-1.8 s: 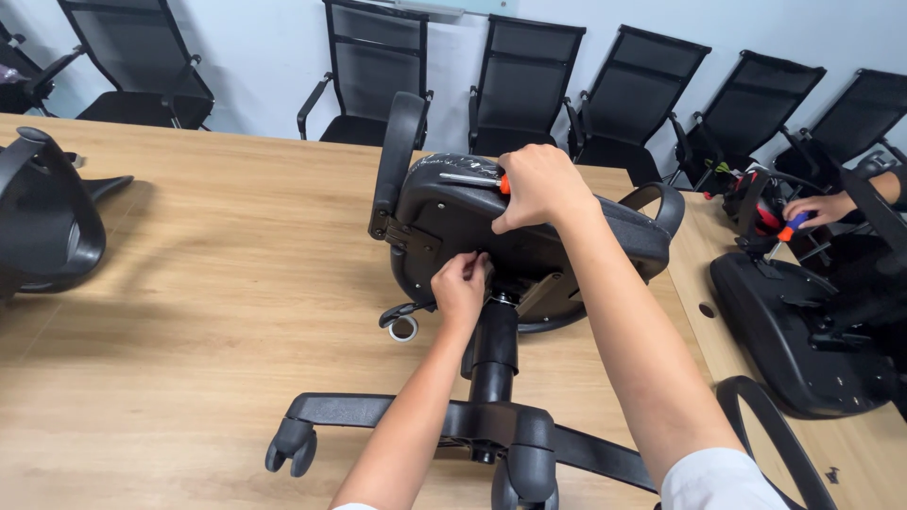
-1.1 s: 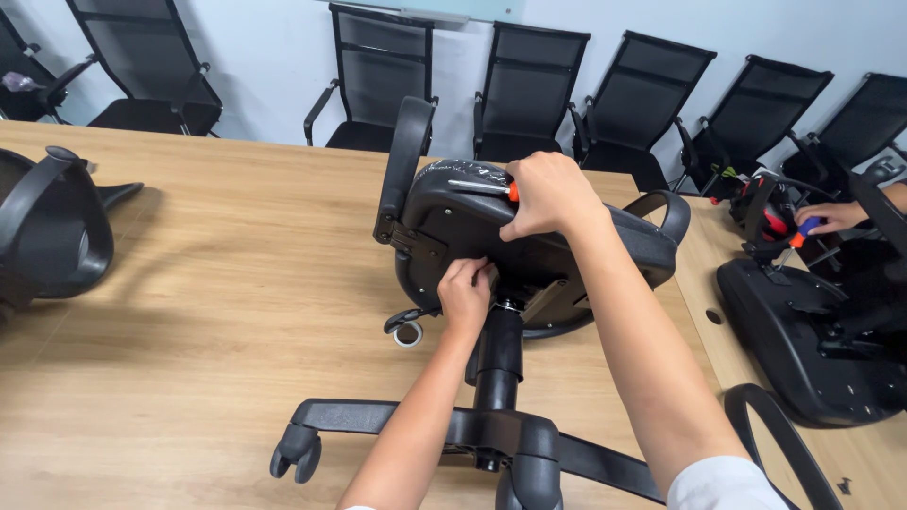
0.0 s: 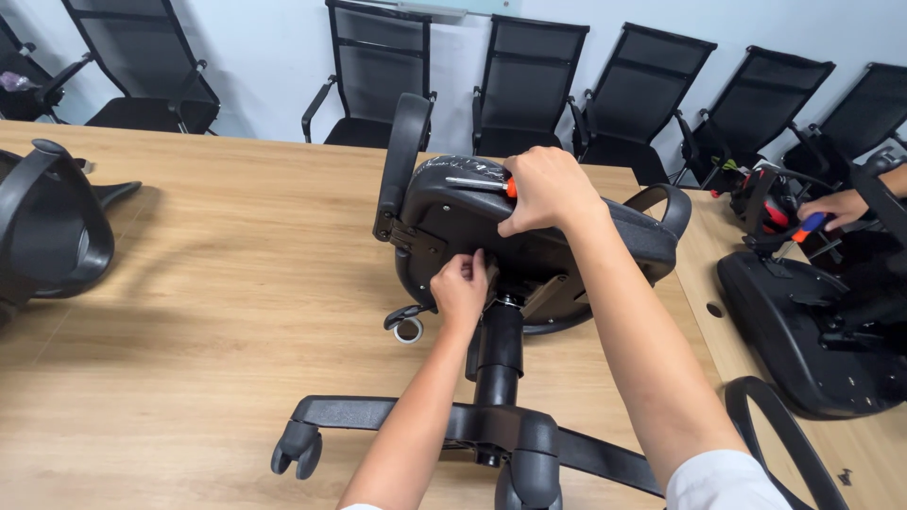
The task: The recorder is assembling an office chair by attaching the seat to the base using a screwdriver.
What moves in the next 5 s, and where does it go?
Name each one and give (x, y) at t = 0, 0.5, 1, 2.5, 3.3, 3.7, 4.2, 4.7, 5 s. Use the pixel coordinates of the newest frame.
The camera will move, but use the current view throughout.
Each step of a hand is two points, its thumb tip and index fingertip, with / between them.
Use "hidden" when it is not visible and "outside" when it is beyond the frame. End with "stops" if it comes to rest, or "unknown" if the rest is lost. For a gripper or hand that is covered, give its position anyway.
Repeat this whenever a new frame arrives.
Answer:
black office chair with wheeled base: (506, 300) (506, 302) (506, 301) (508, 322) (508, 322) (508, 322) (508, 322) (508, 322) (522, 306)
orange-handled screwdriver: (510, 187) (512, 188) (513, 189) (433, 255) (330, 354) (353, 332) (421, 291) (527, 261) (543, 222)
left hand: (483, 252)/(475, 263) (487, 259)/(480, 259) (487, 258)/(479, 255) (370, 300)/(366, 289) (324, 430)/(317, 424) (326, 414)/(327, 409) (322, 291)/(316, 299) (458, 304)/(450, 308) (475, 332)/(451, 338)
right hand: (510, 227)/(516, 181) (510, 227)/(516, 177) (511, 227)/(515, 177) (423, 284)/(418, 255) (327, 373)/(335, 351) (353, 350)/(356, 330) (415, 312)/(425, 294) (508, 280)/(524, 261) (520, 230)/(536, 203)

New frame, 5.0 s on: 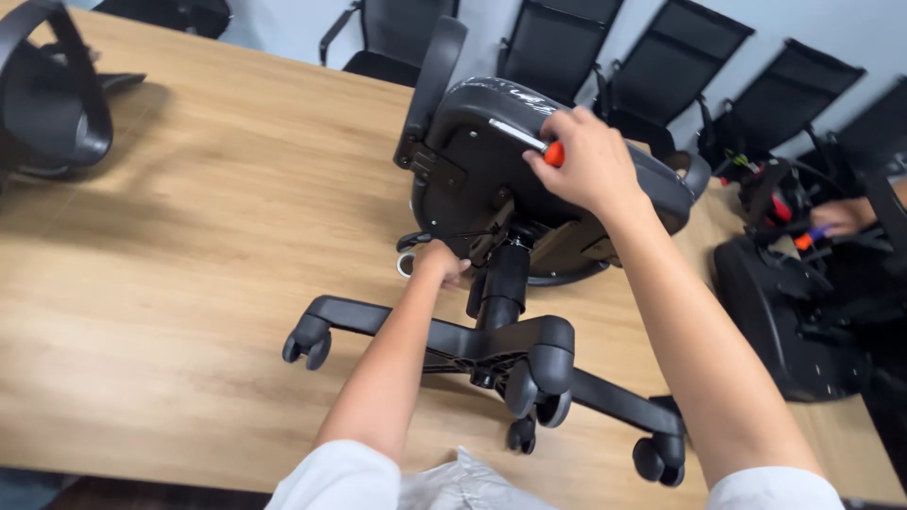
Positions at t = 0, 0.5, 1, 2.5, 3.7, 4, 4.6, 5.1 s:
orange-handled screwdriver: (553, 153) (538, 149) (540, 120) stops
left hand: (467, 271)/(443, 274) (470, 261)/(465, 258) (475, 255)/(463, 261) (470, 238)/(468, 243) (476, 248)/(472, 244) (477, 247)/(470, 243) (479, 247)/(472, 247) (472, 241)/(470, 240)
right hand: (530, 158)/(549, 133) (521, 155)/(538, 103) (531, 151)/(553, 105) (522, 146)/(543, 88) (534, 148)/(546, 96) stops

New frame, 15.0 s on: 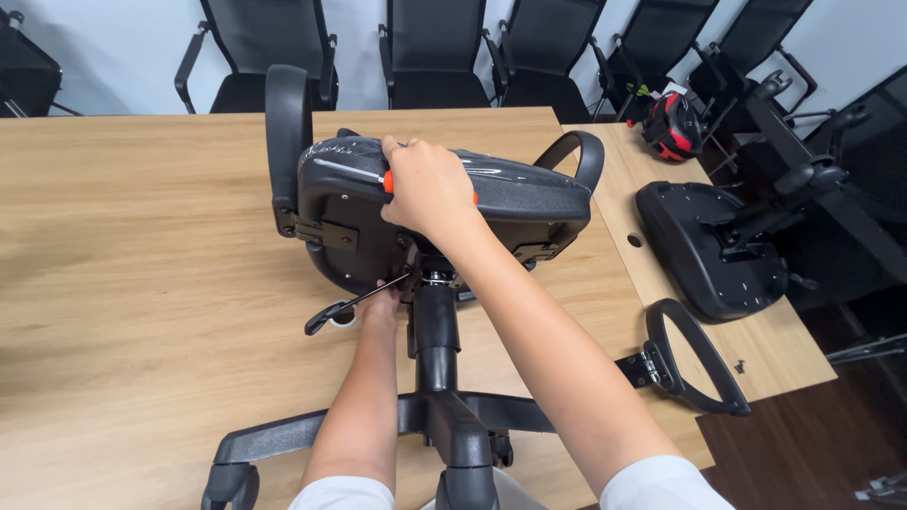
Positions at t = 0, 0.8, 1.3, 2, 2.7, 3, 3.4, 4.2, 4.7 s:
black office chair with wheeled base: (437, 279) (436, 286) (436, 288) (436, 299) (417, 329) stops
orange-handled screwdriver: (390, 181) (402, 180) (405, 178) (404, 201) (358, 319) (290, 364) (336, 308) (411, 281) (498, 255)
left hand: (383, 281)/(382, 286) (385, 284)/(387, 286) (383, 285)/(389, 288) (392, 286)/(385, 293) (298, 369)/(292, 360) (260, 440)/(258, 422) (265, 423)/(269, 419) (217, 352)/(206, 359) (312, 252)/(317, 250)
right hand: (395, 211)/(394, 148) (402, 217)/(400, 155) (404, 215)/(402, 152) (400, 226)/(388, 152) (353, 356)/(347, 328) (291, 408)/(295, 373) (336, 344)/(341, 318) (401, 314)/(406, 294) (483, 282)/(493, 255)

